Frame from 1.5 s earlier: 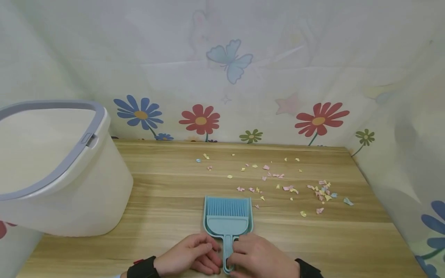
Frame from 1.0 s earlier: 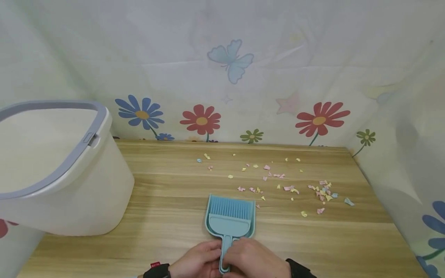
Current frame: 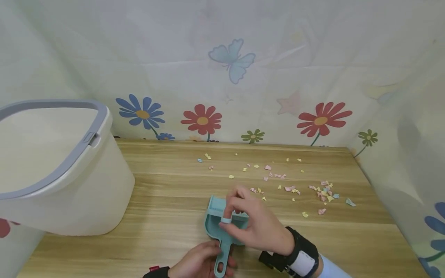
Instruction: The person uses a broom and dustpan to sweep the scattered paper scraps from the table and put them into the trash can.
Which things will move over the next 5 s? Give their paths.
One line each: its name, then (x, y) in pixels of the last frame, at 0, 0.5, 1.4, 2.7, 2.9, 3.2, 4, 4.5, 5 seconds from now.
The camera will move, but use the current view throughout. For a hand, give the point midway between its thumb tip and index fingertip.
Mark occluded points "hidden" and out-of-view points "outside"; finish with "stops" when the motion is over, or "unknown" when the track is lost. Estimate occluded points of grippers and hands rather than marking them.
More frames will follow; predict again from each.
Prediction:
teal plastic dustpan: (222, 228) (225, 217) (219, 205) (220, 204) (217, 201) (215, 200) stops
small teal hand brush: (222, 209) (224, 197) (278, 190) (246, 175) (242, 168) (232, 176) (249, 164) (235, 183) (243, 180)
pastel paper scraps: (254, 181) (254, 181) (254, 181) (219, 188) (216, 186) (214, 184) (216, 183) (213, 182) (210, 185)
left hand: (231, 246) (222, 236) (204, 212) (205, 206) (203, 204) (201, 203) stops
right hand: (227, 219) (228, 190) (282, 177) (253, 163) (246, 165) (237, 175) (250, 162) (239, 174) (244, 165)

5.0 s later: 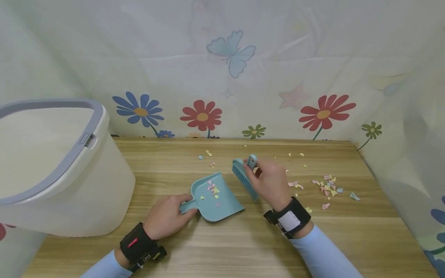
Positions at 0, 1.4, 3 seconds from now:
small teal hand brush: (245, 177) (265, 149) (264, 174)
right hand: (246, 162) (270, 136) (273, 159)

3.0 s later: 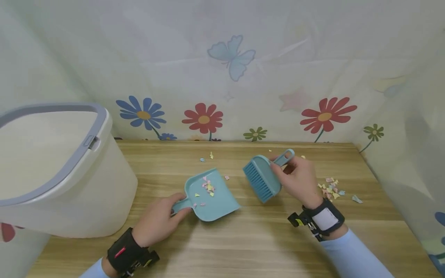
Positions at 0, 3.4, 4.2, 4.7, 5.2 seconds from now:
small teal hand brush: (264, 176) (323, 155) (299, 149) (254, 158) (234, 180)
right hand: (273, 161) (332, 146) (303, 149) (261, 159) (245, 178)

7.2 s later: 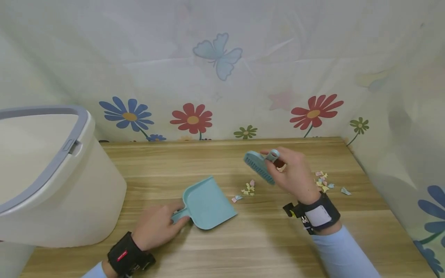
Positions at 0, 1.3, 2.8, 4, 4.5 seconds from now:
teal plastic dustpan: (207, 204) (215, 212) (213, 211) (212, 211) (205, 205)
small teal hand brush: (260, 166) (242, 189) (232, 195) (223, 204) (240, 191)
pastel paper scraps: (246, 190) (201, 227) (195, 223) (194, 223) (186, 216)
left hand: (193, 212) (200, 217) (198, 219) (198, 218) (191, 210)
right hand: (265, 159) (248, 175) (238, 179) (227, 189) (247, 176)

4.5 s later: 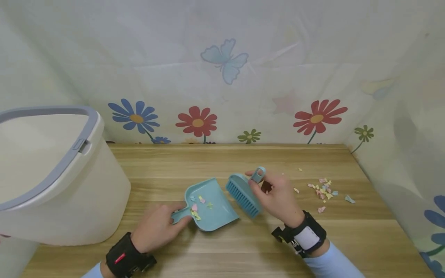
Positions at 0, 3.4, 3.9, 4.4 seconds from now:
small teal hand brush: (244, 192) (300, 217) stops
right hand: (252, 178) (318, 196) stops

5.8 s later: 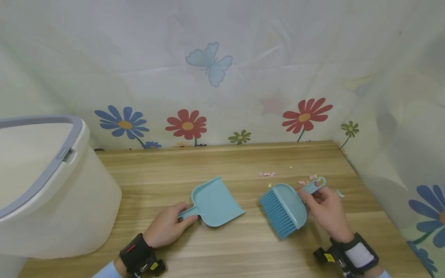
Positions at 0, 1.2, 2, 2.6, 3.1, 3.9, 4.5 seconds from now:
small teal hand brush: (286, 208) (248, 172) (269, 166) (261, 168) (249, 175) (243, 179) (248, 182)
pastel paper scraps: (268, 178) (268, 178) (268, 178) (268, 178) (268, 178) (239, 196) (210, 207)
right hand: (300, 187) (253, 173) (275, 157) (263, 168) (256, 167) (247, 178) (251, 171)

